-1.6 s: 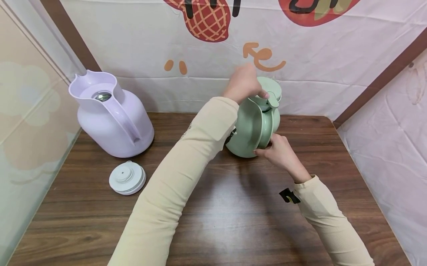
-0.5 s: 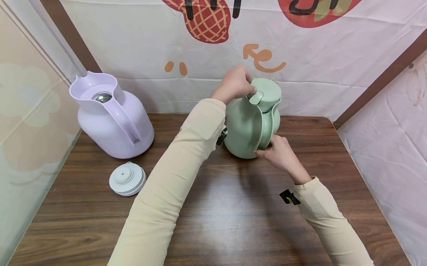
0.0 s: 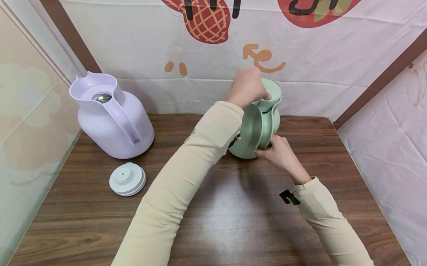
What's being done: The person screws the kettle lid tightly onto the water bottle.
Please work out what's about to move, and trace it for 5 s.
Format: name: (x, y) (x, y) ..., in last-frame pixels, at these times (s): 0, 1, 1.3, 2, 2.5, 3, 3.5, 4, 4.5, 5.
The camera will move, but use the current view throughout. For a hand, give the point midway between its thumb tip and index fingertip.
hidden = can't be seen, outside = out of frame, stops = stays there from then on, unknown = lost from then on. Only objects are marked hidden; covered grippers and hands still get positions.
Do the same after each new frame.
left hand: (257, 93) (246, 93) (245, 93) (252, 94) (253, 89) (256, 94) (250, 94) (255, 95) (254, 95) (249, 95)

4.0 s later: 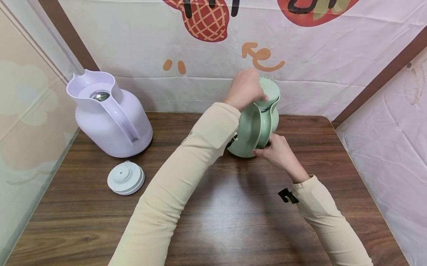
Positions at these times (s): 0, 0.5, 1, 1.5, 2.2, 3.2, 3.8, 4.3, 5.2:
left hand: (254, 94) (253, 94) (248, 94) (254, 94) (254, 94) (247, 89) (257, 96) (252, 95) (244, 91)

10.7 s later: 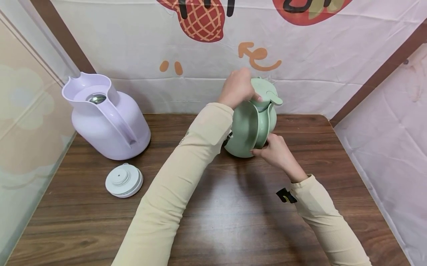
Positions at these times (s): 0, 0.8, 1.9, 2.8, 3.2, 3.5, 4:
left hand: (248, 95) (250, 96) (254, 95) (253, 94) (250, 96) (245, 94) (257, 102)

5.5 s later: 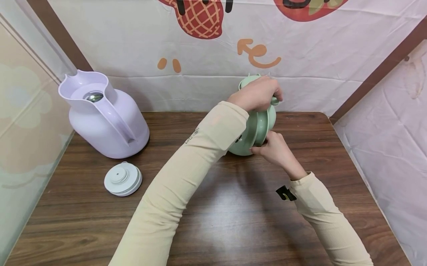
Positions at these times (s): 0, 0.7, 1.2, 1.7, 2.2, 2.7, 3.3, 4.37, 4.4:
left hand: (263, 99) (256, 99) (256, 102) (262, 100) (260, 101) (257, 102) (255, 103) stops

